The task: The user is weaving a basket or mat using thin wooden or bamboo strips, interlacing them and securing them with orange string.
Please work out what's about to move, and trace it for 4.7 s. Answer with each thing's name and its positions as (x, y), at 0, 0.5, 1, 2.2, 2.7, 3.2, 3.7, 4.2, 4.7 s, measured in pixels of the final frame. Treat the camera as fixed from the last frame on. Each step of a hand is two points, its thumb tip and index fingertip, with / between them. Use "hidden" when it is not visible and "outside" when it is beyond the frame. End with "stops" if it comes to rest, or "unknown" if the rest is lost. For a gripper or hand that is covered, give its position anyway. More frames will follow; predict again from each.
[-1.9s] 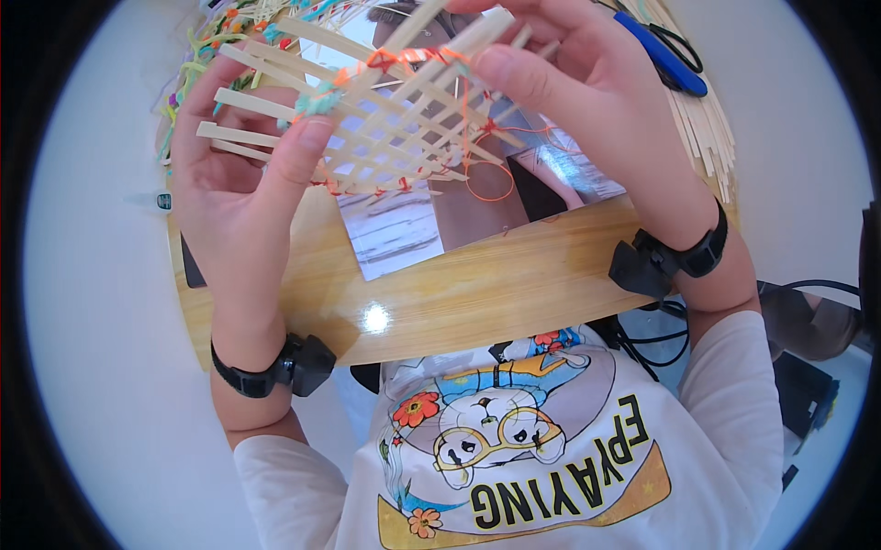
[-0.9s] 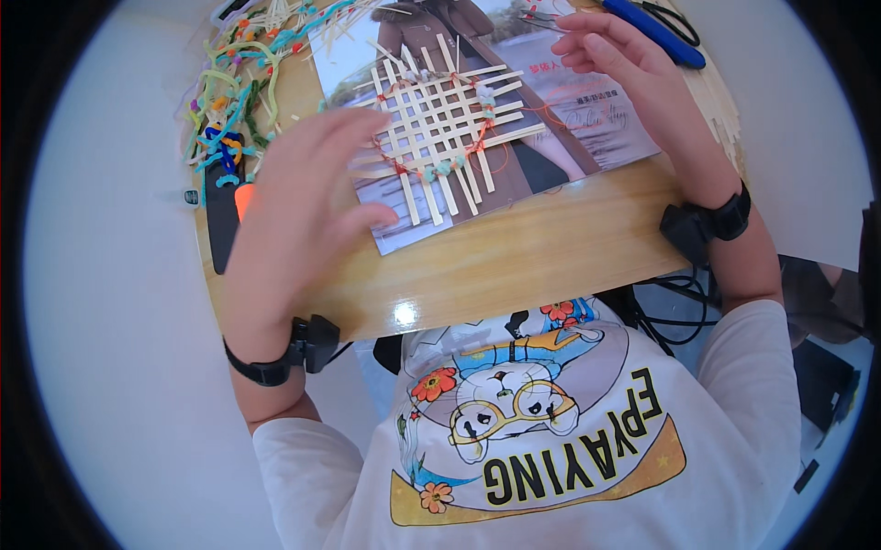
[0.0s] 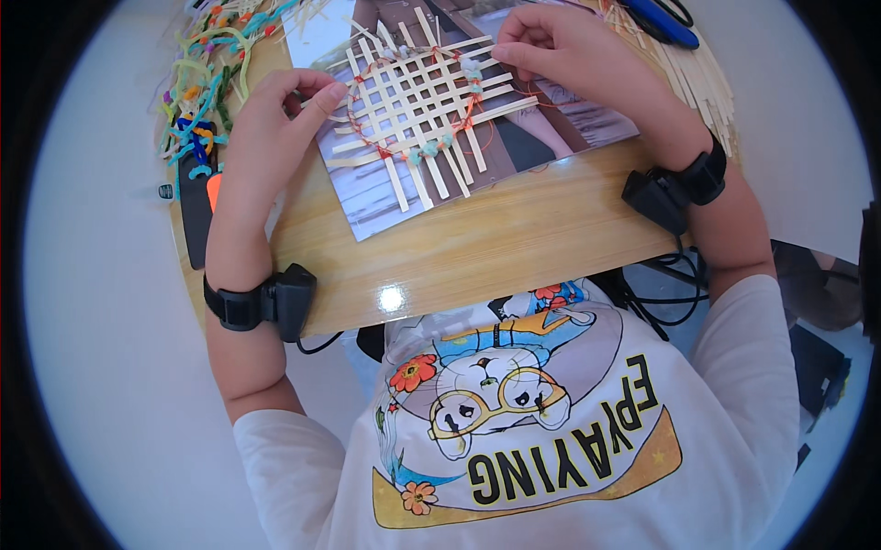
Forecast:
woven bamboo strip mat: (414, 103) (421, 32) (410, 28) (360, 19) (343, 18) (367, 37) (418, 38) (414, 65) (437, 81)
orange string: (548, 103) (548, 103) (548, 103) (548, 103) (455, 88) (452, 104) (441, 73) (449, 112) (503, 91)
left hand: (337, 89)/(327, 87) (259, 48)/(277, 33) (331, 70)/(335, 45) (323, 65)/(336, 59) (282, 54)/(313, 56) (305, 58)/(334, 59) (382, 132)/(338, 53) (391, 116)/(381, 79) (397, 139)/(416, 105)
right hand: (502, 52)/(512, 59) outside/(537, 3) outside/(539, 1) outside (482, 63)/(442, 66) (443, 69)/(409, 62) (444, 94)/(419, 112) (463, 142)/(451, 133) (539, 73)/(553, 36)

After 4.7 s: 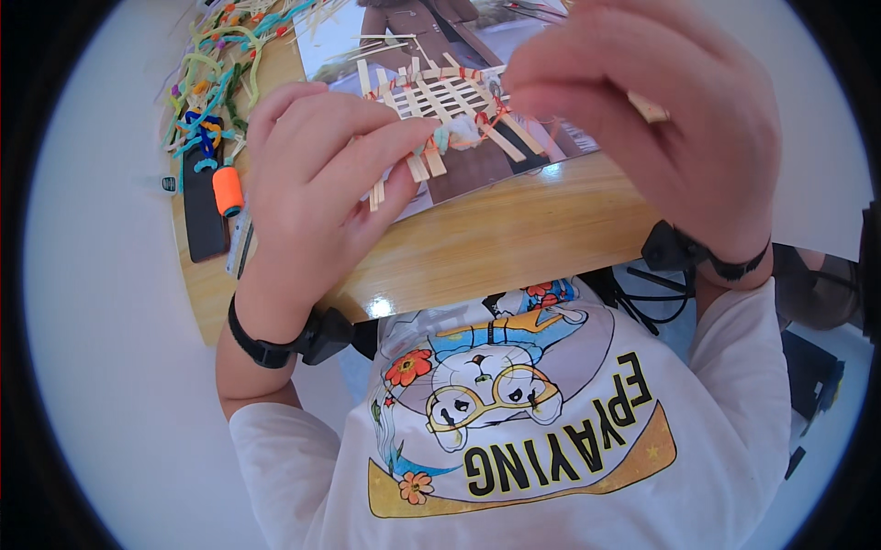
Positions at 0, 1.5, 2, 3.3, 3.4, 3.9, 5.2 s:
woven bamboo strip mat: (438, 103) (375, 62) (283, 26) (293, 18) (308, 14) (235, 49) (286, 40)
orange string: (498, 113) (514, 31) (468, 48) (531, 99) (533, 96) (459, 114) (474, 116)
left hand: (398, 155)/(418, 125) (343, 125)/(372, 102) (264, 97)/(285, 60) (256, 99)/(276, 52) (277, 100)/(305, 52) (240, 138)/(251, 113) (250, 129)/(266, 87)
right hand: (532, 103)/(546, 69) outside outside (749, 91)/(747, 98) (774, 99)/(760, 97) (575, 56)/(555, 46) (553, 151)/(555, 148)

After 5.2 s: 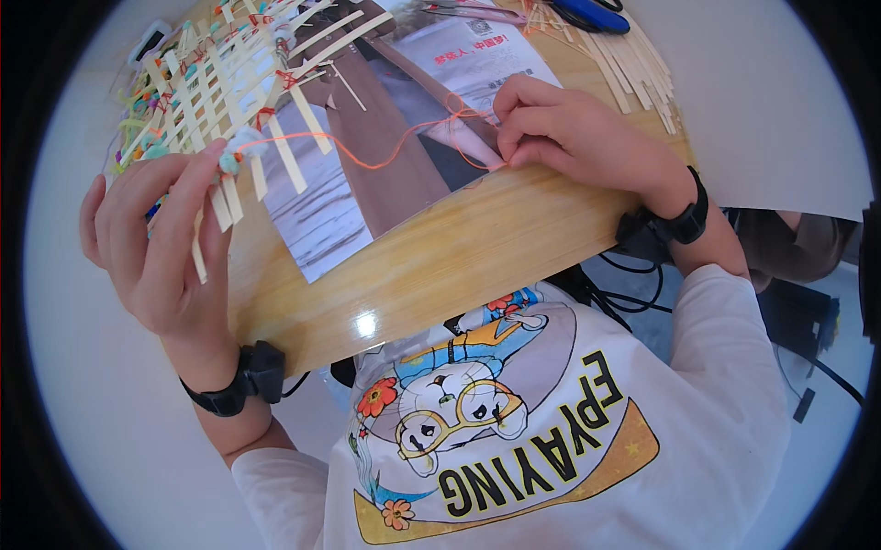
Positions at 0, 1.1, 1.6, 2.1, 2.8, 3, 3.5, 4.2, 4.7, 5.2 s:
woven bamboo strip mat: (227, 89) (222, 89) (239, 86) (261, 93) (280, 84) (284, 84) (317, 27) (276, 88) (241, 88) (186, 97)
orange string: (434, 126) (385, 150) (385, 155) (406, 127) (412, 141) (398, 155) (415, 142) (382, 195) (365, 166) (306, 144)
left hand: (208, 188)/(215, 146) (211, 185)/(225, 140) (222, 172)/(239, 134) (241, 167)/(262, 134) (264, 167)/(293, 138) (276, 165)/(304, 137) (239, 159)/(178, 83) (274, 135)/(306, 127) (273, 126)/(275, 116) (205, 123)/(240, 107)
right hand: (519, 153)/(520, 151) (445, 99)/(431, 94) (407, 124)/(399, 123) (451, 46)/(453, 40) (417, 96)/(393, 104) (406, 101)/(375, 110) (409, 50)/(380, 53) (371, 138)/(352, 141) (375, 98)/(364, 87) (346, 201)/(339, 202)

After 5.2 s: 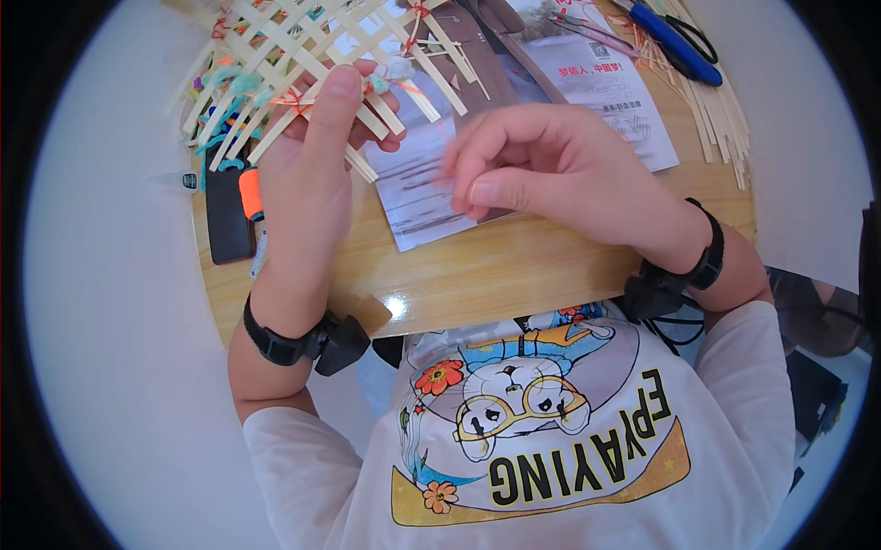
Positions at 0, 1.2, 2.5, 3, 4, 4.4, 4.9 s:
woven bamboo strip mat: (314, 34) (398, 43) (389, 63) (388, 77) (404, 83) (431, 86) (386, 66)
orange string: (447, 124) (517, 158) (509, 167) (510, 175) (496, 189) (512, 204) (524, 193)
left hand: (338, 68)/(367, 65) (433, 103)/(427, 97) (456, 135)/(451, 114) (450, 130)/(443, 110) (449, 154)/(449, 116) (466, 167)/(466, 136) (438, 140)/(432, 107)
right hand: (479, 193)/(468, 192) (506, 102)/(495, 87) (490, 126)/(484, 102) (482, 152)/(482, 119) (502, 145)/(484, 130) (515, 163)/(485, 117) (529, 142)/(483, 109)

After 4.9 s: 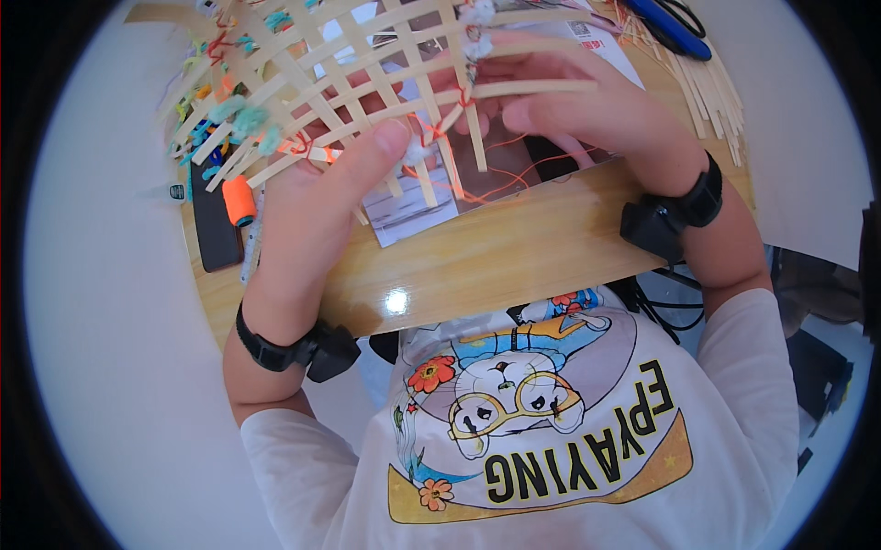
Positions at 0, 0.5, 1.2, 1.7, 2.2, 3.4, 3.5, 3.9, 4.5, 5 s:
woven bamboo strip mat: (347, 62) (338, 68) (330, 60) (280, 50) (291, 45) (337, 46) (334, 45) (298, 45) (373, 54) (390, 61)
orange string: (496, 179) (474, 165) (436, 134) (497, 143) (497, 143) (497, 143) (497, 143) (497, 143) (497, 143) (494, 171)
small metal thread snips: (595, 16) (595, 16) (595, 16) (595, 16) outside (476, 81) (475, 87) (512, 71) hidden hidden
left hand: (402, 131)/(399, 98) (415, 127)/(406, 91) (387, 113)/(383, 88) (333, 101)/(324, 78) (348, 94)/(342, 73) (382, 104)/(372, 74) (382, 103)/(372, 74) (347, 89)/(345, 69) (381, 112)/(398, 82) (392, 115)/(416, 94)
right hand: (496, 125)/(449, 96) (434, 111)/(423, 115) (436, 124)/(412, 108) (576, 0)/outside (589, 7)/outside (540, 117)/(467, 79) (540, 124)/(466, 86) (568, 91)/(513, 44) (487, 88)/(465, 68) (462, 121)/(447, 114)

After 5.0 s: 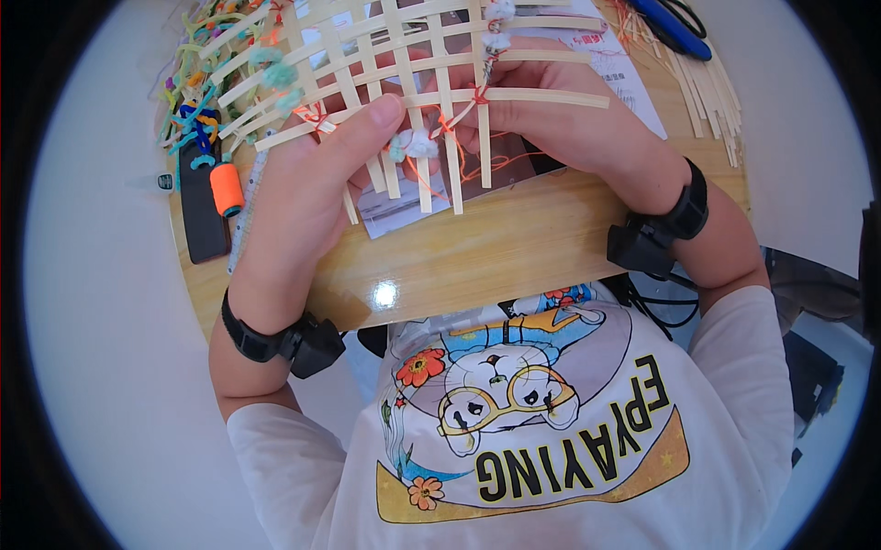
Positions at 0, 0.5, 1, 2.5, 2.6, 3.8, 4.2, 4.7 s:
woven bamboo strip mat: (385, 48) (407, 68) (405, 69) (323, 42) (322, 44) (381, 49) (348, 37) (344, 20)
orange string: (489, 162) (473, 166) (449, 178) (507, 133) stops
small metal thread snips: hidden hidden hidden (478, 80) (477, 83) (472, 101) (597, 1) outside
left hand: (386, 103)/(411, 83) (412, 125)/(427, 99) (399, 133)/(410, 101) (362, 81)/(353, 65) (365, 84)/(355, 66) (394, 102)/(381, 62) (364, 78)/(360, 63) (341, 68)/(341, 58)
right hand: (457, 111)/(442, 104) (478, 105)/(455, 127) (477, 102)/(458, 112) (556, 102)/(486, 67) (554, 106)/(485, 73) (523, 118)/(497, 93) (639, 27)/outside (629, 11)/outside

